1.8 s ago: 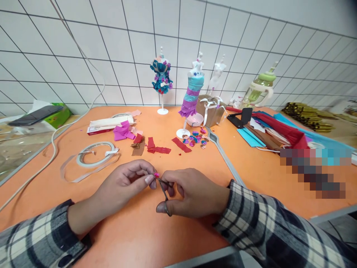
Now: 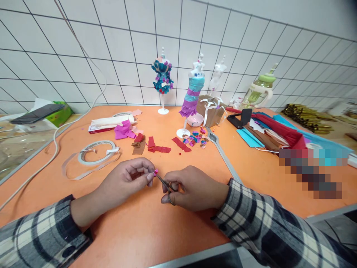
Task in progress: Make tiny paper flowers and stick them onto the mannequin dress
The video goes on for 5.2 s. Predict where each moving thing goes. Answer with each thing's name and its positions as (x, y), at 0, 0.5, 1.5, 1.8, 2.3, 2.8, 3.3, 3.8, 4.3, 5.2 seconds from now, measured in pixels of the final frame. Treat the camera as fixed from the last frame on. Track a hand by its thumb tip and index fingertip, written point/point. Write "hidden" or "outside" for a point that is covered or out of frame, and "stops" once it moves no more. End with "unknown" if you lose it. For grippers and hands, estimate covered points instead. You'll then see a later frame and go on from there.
small metal scissors: (168, 188) (167, 187) (168, 187) (167, 183) (168, 182) (170, 169) (167, 180) (168, 181) stops
tiny pink paper flower piece: (156, 173) (156, 173) (157, 172) (156, 172) (156, 171) (155, 170) (155, 163) (156, 164) (157, 168) (158, 167)
left hand: (155, 177)/(152, 177) (155, 177)/(152, 176) (156, 176)/(152, 176) (157, 174)/(152, 175) (155, 173)/(151, 174) (155, 172)/(152, 175) (155, 165)/(154, 168) (155, 165)/(153, 168) (157, 168)/(155, 172) (158, 171)/(156, 173)
right hand: (161, 204)/(169, 196) (160, 207)/(171, 194) (160, 205)/(169, 195) (163, 198)/(166, 192) (164, 193)/(165, 194) (168, 181)/(167, 178) (161, 200)/(172, 191) (162, 201)/(174, 192) (163, 206)/(176, 198) (163, 202)/(173, 196)

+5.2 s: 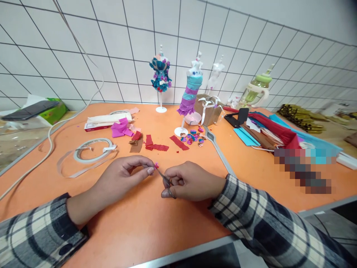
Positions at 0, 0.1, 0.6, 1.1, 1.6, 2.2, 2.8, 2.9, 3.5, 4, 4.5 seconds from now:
small metal scissors: (166, 180) (166, 179) (166, 175) (170, 163) (179, 161) stops
tiny pink paper flower piece: (156, 165) (156, 165) (157, 167) (158, 171) (159, 172) (158, 180) (156, 192) (155, 190) (161, 174) stops
left hand: (155, 169)/(154, 171) (156, 169)/(153, 171) (157, 169)/(156, 172) (156, 169)/(157, 171) (158, 170)/(161, 174) (157, 179)/(161, 181) (153, 188)/(162, 185) (156, 190)/(162, 183) (156, 195)/(161, 174) (163, 181)/(160, 184) (160, 174)/(158, 180)
right hand: (160, 199)/(171, 193) (161, 198)/(169, 192) (162, 189)/(162, 184) (171, 176)/(175, 169) (177, 172)/(179, 159) (164, 188)/(150, 184) (158, 193)/(148, 188) (159, 197)/(147, 190) (162, 207)/(160, 202) (161, 185)/(162, 183) (167, 173)/(167, 172)

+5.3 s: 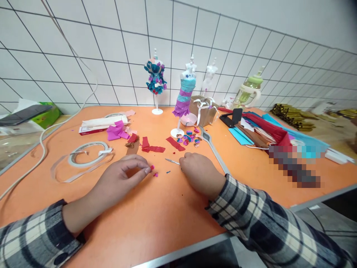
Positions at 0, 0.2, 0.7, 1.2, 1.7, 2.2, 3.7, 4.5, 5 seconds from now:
small metal scissors: (176, 162) (175, 162) (174, 157) (171, 171) (174, 162) (173, 174) (171, 154) (156, 182) (158, 185)
tiny pink paper flower piece: (152, 167) (151, 165) (150, 163) (150, 162) (150, 164) (149, 163) (146, 158) (150, 163) (152, 166)
left hand: (152, 168)/(149, 173) (150, 167)/(147, 172) (148, 165)/(146, 170) (149, 164)/(147, 169) (150, 165)/(147, 170) (148, 164)/(147, 169) (145, 160)/(143, 166) (150, 163)/(149, 169) (149, 168)/(149, 172)
right hand: (189, 167)/(186, 171) (191, 168)/(183, 167) (181, 161)/(177, 161) (183, 172)/(179, 174) (183, 164)/(178, 164) (175, 174)/(170, 166) (180, 162)/(171, 129) (150, 201)/(159, 188) (151, 201)/(163, 191)

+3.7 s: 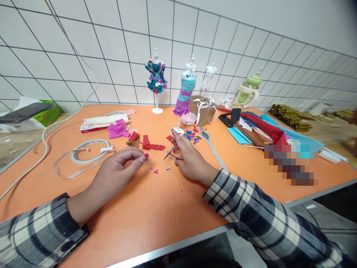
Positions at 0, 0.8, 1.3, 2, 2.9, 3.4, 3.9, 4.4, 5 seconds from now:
small metal scissors: (171, 152) (157, 177) (159, 180) (161, 179) (170, 162) (174, 157) (169, 153) stops
tiny pink paper flower piece: (147, 156) (151, 160) (152, 163) (153, 164) (150, 160) (154, 170) (157, 184) (158, 171) (158, 172)
left hand: (146, 157)/(143, 163) (151, 160)/(150, 166) (149, 165)/(150, 169) (150, 164)/(150, 170) (152, 157)/(152, 163) (154, 168)/(157, 166) (156, 186)/(165, 177) (155, 170)/(156, 172) (154, 169)/(155, 174)
right hand: (180, 160)/(171, 128) (150, 196)/(159, 184) (152, 196)/(163, 187) (150, 194)/(163, 190) (167, 173)/(174, 167) (175, 163)/(172, 153) (155, 191)/(157, 190) (156, 174)/(159, 172) (158, 171)/(154, 170)

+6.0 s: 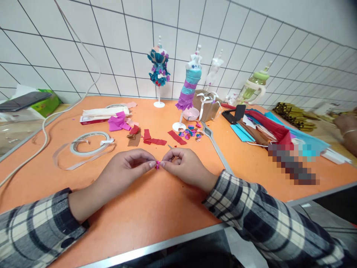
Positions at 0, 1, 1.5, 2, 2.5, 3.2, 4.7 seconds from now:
tiny pink paper flower piece: (158, 165) (158, 167) (159, 167) (158, 163) (160, 162) (161, 165) (161, 177)
left hand: (159, 162)/(155, 166) (161, 165)/(158, 168) (161, 164)/(159, 167) (158, 161)/(156, 165) (161, 168)/(159, 172) (159, 168)/(159, 171) (156, 175)/(154, 181)
right hand: (159, 165)/(163, 167) (160, 166)/(160, 164) (161, 167)/(163, 166) (157, 167)/(159, 166) (158, 163)/(158, 164) (162, 168)/(162, 168) (164, 180)/(166, 179)

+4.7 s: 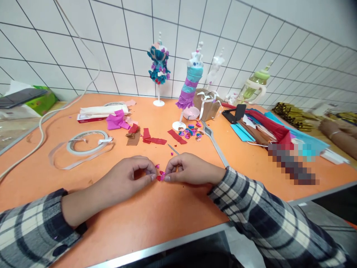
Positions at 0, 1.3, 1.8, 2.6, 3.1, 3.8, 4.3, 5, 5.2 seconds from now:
tiny pink paper flower piece: (161, 176) (163, 182) (163, 182) (164, 176) (164, 173) (159, 169) (157, 167) (154, 161) (155, 158)
left hand: (156, 175)/(154, 181) (150, 174)/(153, 179) (160, 184)/(164, 180) (161, 177)/(160, 177) (161, 180)/(162, 175) (154, 166)/(156, 170) (152, 165)/(153, 167) (149, 158)/(150, 162) (151, 156)/(152, 152)
right hand: (163, 180)/(166, 179) (163, 166)/(157, 162) (174, 153)/(170, 154) (170, 146)/(168, 148) (222, 89)/(218, 87) (217, 117)/(214, 100) (214, 112)/(214, 103) (153, 158)/(155, 159) (157, 155)/(157, 155)

